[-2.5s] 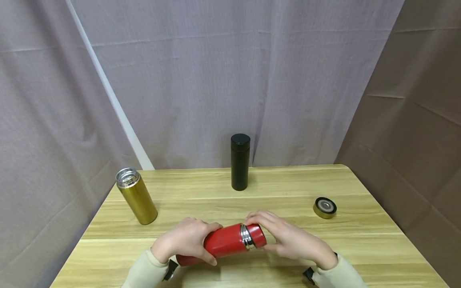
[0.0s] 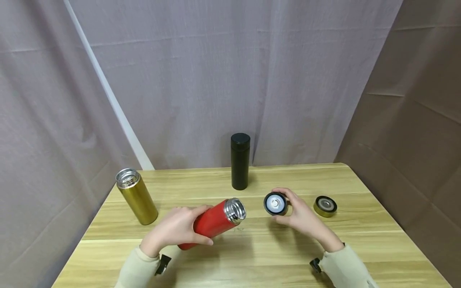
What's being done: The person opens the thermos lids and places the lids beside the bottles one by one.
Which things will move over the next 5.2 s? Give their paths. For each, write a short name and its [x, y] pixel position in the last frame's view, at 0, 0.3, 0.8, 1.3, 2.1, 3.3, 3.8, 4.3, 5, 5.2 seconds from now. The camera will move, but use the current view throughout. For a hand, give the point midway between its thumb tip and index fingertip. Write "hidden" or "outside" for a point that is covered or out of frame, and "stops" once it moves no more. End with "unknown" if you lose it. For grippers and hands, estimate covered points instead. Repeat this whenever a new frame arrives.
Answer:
red thermos bottle: [212, 222] [211, 222] [212, 220] [208, 210] [185, 198] [183, 195] [181, 191] [176, 188] stops
red thermos lid: [276, 204] [282, 206] [289, 210] [291, 211] stops
left hand: [222, 225] [221, 224] [222, 223] [218, 213] [196, 192] [194, 191] [192, 188] [188, 188] stops
right hand: [280, 203] [285, 204] [293, 207] [294, 207] [296, 209] stops

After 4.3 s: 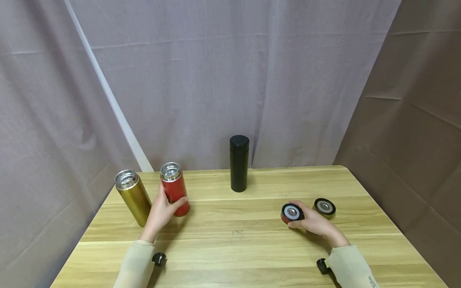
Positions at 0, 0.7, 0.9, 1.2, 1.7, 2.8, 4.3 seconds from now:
left hand: [187, 189] [186, 190] [185, 189] [179, 179] [173, 175] [223, 168] [251, 159]
right hand: [296, 210] [298, 209] [297, 209] [296, 206] [295, 196] [285, 194] [277, 202]

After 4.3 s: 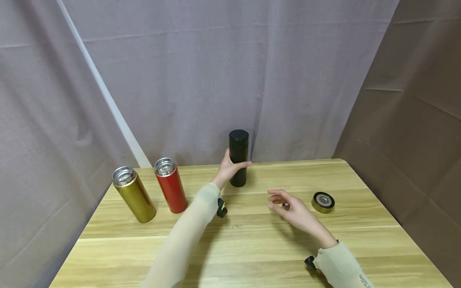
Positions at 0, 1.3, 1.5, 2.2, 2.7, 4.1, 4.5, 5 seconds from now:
black thermos bottle: [238, 163] [233, 175] [232, 179] [226, 193] [220, 202] [225, 213] [227, 216] [229, 220]
black thermos lid: [239, 138] [233, 147] [232, 150] [239, 166] [242, 183] [251, 203] [257, 207] [260, 209]
left hand: [250, 155] [246, 164] [245, 168] [242, 188] [235, 201] [240, 213] [242, 216] [245, 221]
right hand: [276, 197] [276, 200] [276, 200] [279, 200] [279, 202] [262, 205] [261, 205] [259, 208]

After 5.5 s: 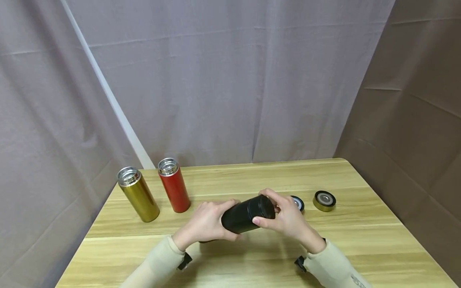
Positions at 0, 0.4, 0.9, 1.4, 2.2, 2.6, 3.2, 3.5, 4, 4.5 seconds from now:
black thermos bottle: [232, 220] [233, 222] [232, 229] [227, 218] [227, 226] [224, 222] stops
black thermos lid: [264, 208] [267, 213] [266, 224] [262, 209] [262, 214] [255, 218] [255, 212] [254, 217] stops
left hand: [248, 221] [251, 224] [250, 233] [244, 220] [243, 229] [238, 224] stops
right hand: [263, 209] [264, 213] [262, 224] [259, 210] [258, 213] [258, 217] [257, 210] [258, 218] [258, 215] [258, 212]

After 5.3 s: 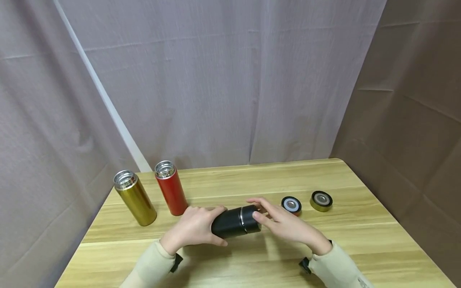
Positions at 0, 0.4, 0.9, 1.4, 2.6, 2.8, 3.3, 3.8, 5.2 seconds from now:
black thermos bottle: [221, 225] [222, 225] [221, 225] [221, 226] [222, 229] [222, 229] [220, 230] [218, 231] [211, 228]
black thermos lid: [251, 218] [251, 218] [251, 219] [252, 221] [253, 223] [254, 225] [256, 225] [256, 226] [267, 213]
left hand: [235, 227] [236, 226] [235, 227] [234, 228] [235, 231] [236, 232] [235, 234] [233, 234] [224, 229]
right hand: [258, 208] [258, 212] [258, 216] [260, 222] [257, 221] [257, 218] [257, 225] [257, 226] [269, 214]

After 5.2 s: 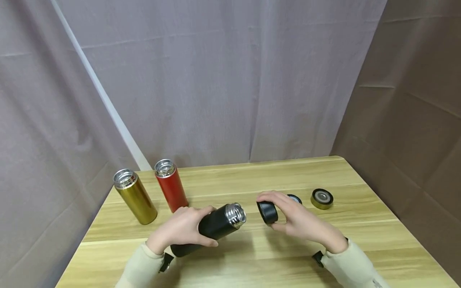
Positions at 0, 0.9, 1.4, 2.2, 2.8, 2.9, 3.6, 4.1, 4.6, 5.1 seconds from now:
black thermos bottle: [212, 227] [212, 225] [213, 224] [216, 225] [216, 226] [216, 226] [215, 226] [214, 218] [208, 196] [198, 181]
black thermos lid: [268, 212] [290, 168] [293, 173] [291, 181] stops
left hand: [225, 228] [225, 225] [226, 225] [229, 226] [229, 228] [229, 228] [229, 227] [227, 217] [220, 195] [210, 178]
right hand: [270, 212] [295, 168] [300, 170] [297, 178] [297, 180] [297, 180] [298, 181] [299, 177] [299, 171] [287, 178]

